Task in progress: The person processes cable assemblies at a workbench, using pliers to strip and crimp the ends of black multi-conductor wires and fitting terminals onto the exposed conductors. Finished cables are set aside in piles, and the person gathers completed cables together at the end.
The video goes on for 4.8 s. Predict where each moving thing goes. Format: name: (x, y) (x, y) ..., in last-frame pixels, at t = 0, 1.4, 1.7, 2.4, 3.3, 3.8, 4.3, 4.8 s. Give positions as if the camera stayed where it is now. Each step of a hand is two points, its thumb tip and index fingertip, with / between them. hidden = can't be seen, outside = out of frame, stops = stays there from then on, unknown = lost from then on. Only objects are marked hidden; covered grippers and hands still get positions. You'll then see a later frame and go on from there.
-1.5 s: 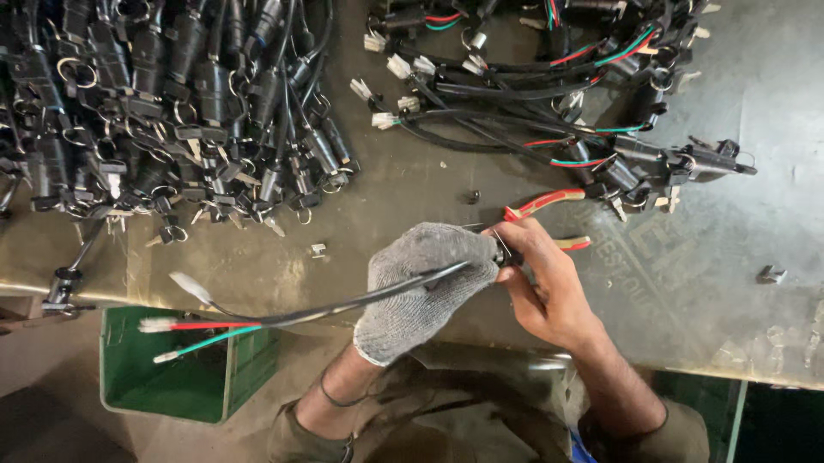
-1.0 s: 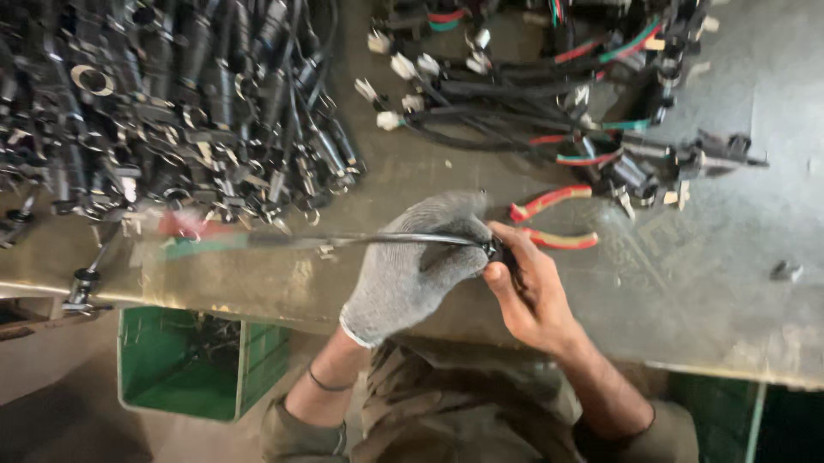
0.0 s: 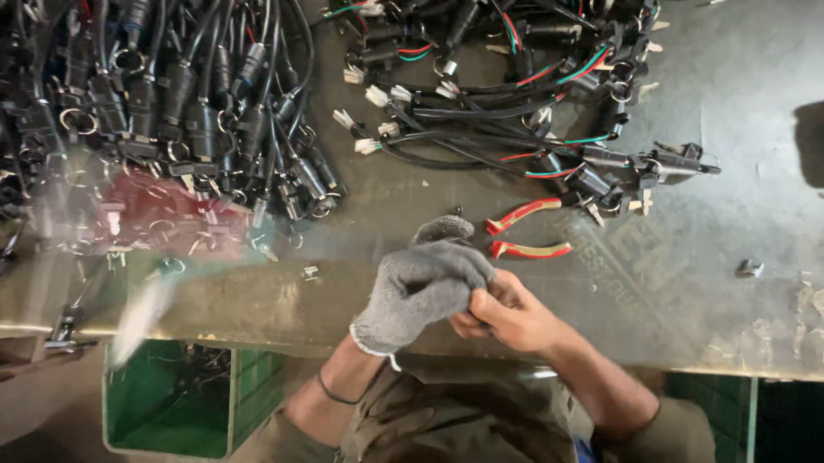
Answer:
red and yellow pliers: (510, 234) (498, 273) (494, 275) (495, 281) (492, 237) (505, 231) stops
black key switch with cable: (444, 280) (491, 244) (489, 224) (515, 230) (301, 223) (105, 66) stops
black key switch with cable: hidden hidden hidden hidden hidden (540, 120) (500, 184) (597, 247)
left hand: (467, 300)/(474, 289) (451, 304)/(446, 227) (476, 305)/(443, 234) (452, 292)/(441, 243) (345, 239)/(328, 201) (465, 266)/(447, 202) (507, 280)/(497, 252) (442, 299)/(455, 274)
right hand: (475, 297)/(450, 296) (486, 268)/(489, 247) (480, 285)/(485, 252) (486, 283)/(498, 262) (477, 251)/(505, 201) (574, 125)/(583, 120) (510, 205)/(484, 218) (560, 265)/(534, 275)

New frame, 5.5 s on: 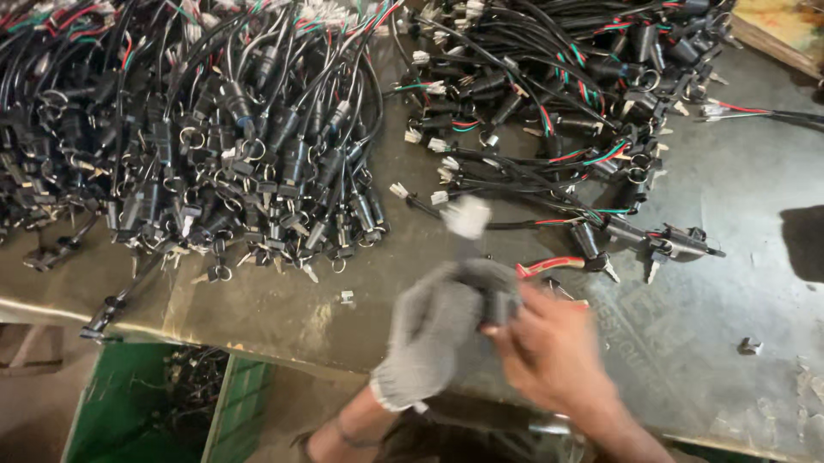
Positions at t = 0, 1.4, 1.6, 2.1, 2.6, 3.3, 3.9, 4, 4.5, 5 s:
red and yellow pliers: (530, 273) (530, 273) (530, 273) (530, 273) (530, 273) (537, 278) (540, 313) (536, 316) (521, 318) (525, 327)
black key switch with cable: (496, 302) (455, 297) (453, 299) (464, 277) (463, 299) (474, 254) (519, 288) (522, 288) (507, 283) (518, 278)
left hand: (473, 288)/(503, 275) (497, 318)/(487, 283) (504, 321)/(493, 291) (499, 317)/(502, 290) (510, 341)/(523, 308) (478, 301)/(487, 267) (488, 331)/(499, 299) (486, 331)/(493, 295) (496, 352)/(486, 285) (474, 333)/(479, 285)
right hand: (496, 323)/(501, 313) (519, 312)/(514, 287) (513, 319)/(508, 292) (510, 313)/(495, 300) (504, 332)/(491, 327) (497, 322)/(526, 265) (522, 323)/(526, 303) (520, 323)/(523, 302) (504, 338)/(516, 309) (510, 338)/(530, 326)

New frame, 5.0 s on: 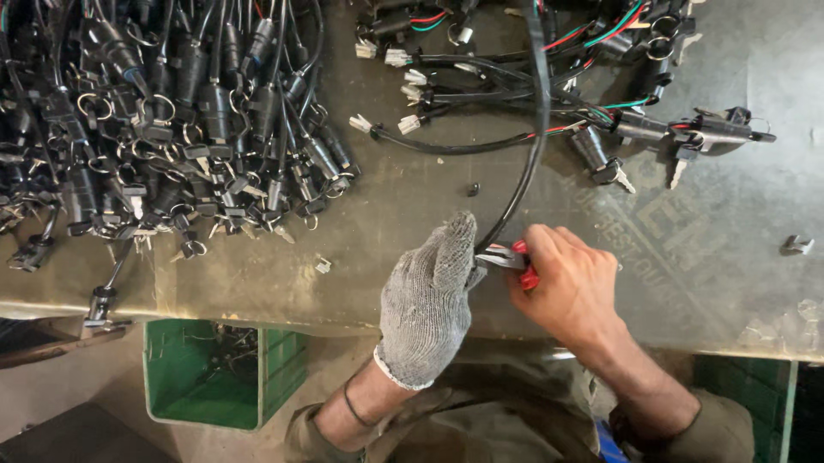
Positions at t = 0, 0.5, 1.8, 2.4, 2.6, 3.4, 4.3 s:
red and yellow pliers: (521, 262) (511, 265) (530, 213) stops
black key switch with cable: hidden hidden (654, 71) (545, 234) (528, 217) (475, 254) (583, 274)
left hand: (468, 274)/(464, 224) (466, 274)/(460, 215) (488, 349)/(482, 316) (525, 288)/(520, 249) (516, 280)/(505, 239) (452, 255)/(471, 237) (535, 325)/(550, 327)
right hand: (513, 269)/(532, 254) (489, 275)/(514, 254) (698, 76)/(693, 73) (591, 204)/(546, 206) (582, 191)/(546, 199) (494, 263)/(493, 255) outside/(806, 137)

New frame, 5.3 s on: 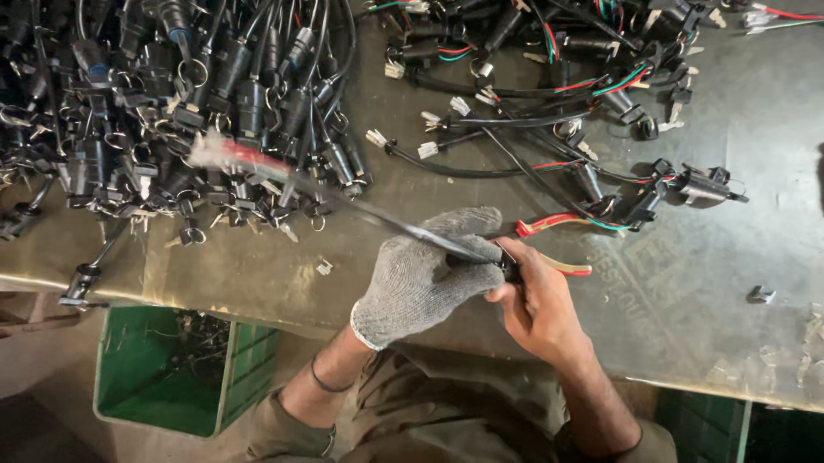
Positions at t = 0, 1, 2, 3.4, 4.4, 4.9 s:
red and yellow pliers: (536, 238) (536, 238) (550, 268) (507, 279) (524, 229) (524, 229)
black key switch with cable: (444, 244) (418, 271) (534, 232) (532, 227) (156, 57) (156, 57)
black key switch with cable: hidden hidden hidden hidden (588, 120) (657, 216)
left hand: (492, 277)/(490, 248) (481, 312)/(490, 297) (474, 279)/(496, 250) (462, 283)/(465, 224) (377, 225)/(339, 146) (544, 298)/(543, 237)
right hand: (500, 282)/(499, 243) (488, 311)/(458, 285) (533, 264)/(537, 243) (489, 294)/(506, 271) (570, 148)/(580, 136) (688, 226)/(658, 214)

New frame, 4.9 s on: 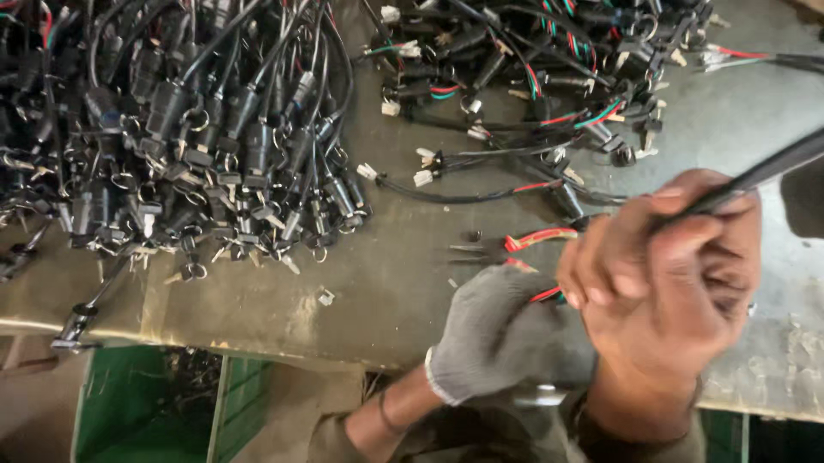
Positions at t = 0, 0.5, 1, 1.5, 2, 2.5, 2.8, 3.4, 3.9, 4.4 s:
red and yellow pliers: (518, 252) (518, 252) (518, 252) (518, 252) (518, 252) (518, 252) (518, 252) (518, 252) (518, 252) (579, 240)
black key switch with cable: (644, 238) (480, 301) (597, 337) (591, 336) (456, 277) (438, 284) (477, 249) (479, 273) (505, 225) (510, 238)
left hand: (544, 318)/(540, 260) (392, 255)/(438, 246) (591, 395)/(585, 341) (534, 362)/(542, 342) (483, 279)/(475, 257) (508, 306)/(489, 269) (499, 295)/(496, 260) (493, 338)/(513, 306) (491, 279)/(504, 248) (471, 280)/(492, 263)
right hand: (673, 246)/(645, 236) (507, 334)/(497, 320) (665, 347)/(657, 346) (817, 260)/(767, 279) (498, 300)/(506, 262) (525, 304)/(514, 266) (519, 299)/(509, 274) (507, 322)/(487, 300) (522, 275)/(521, 254) (547, 266)/(557, 248)

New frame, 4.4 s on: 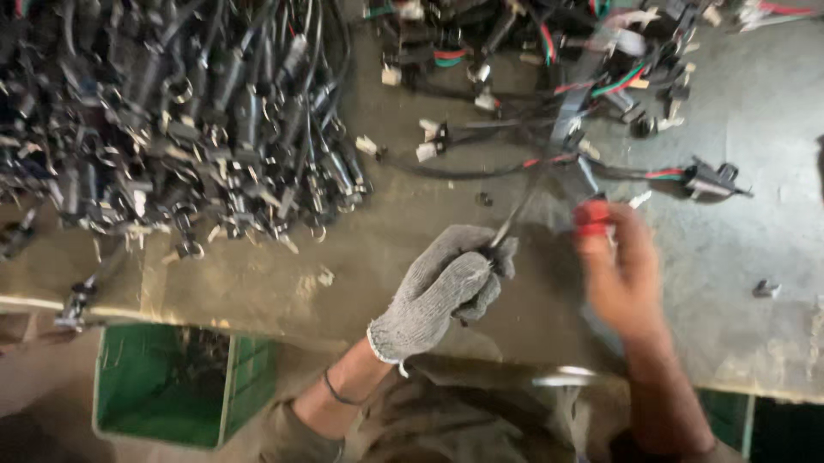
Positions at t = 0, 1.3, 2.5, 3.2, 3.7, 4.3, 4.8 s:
red and yellow pliers: (594, 219) (525, 284) (522, 248) (541, 231) stops
black key switch with cable: (518, 216) (524, 243) (442, 229) (220, 136) stops
black key switch with cable: hidden hidden hidden (731, 41) (622, 221) (480, 290) (619, 347)
left hand: (475, 261)/(498, 243) (498, 307)/(481, 242) (427, 264)/(400, 196) (509, 246)/(504, 185) (538, 277)/(532, 245) (434, 270)/(444, 231) (615, 369)/(615, 331)
right hand: (556, 245)/(567, 226) (513, 285)/(531, 273) (492, 272)/(530, 228) outside/(785, 0) (688, 190)/(650, 207) (494, 294)/(496, 288) (815, 329)/(700, 334)

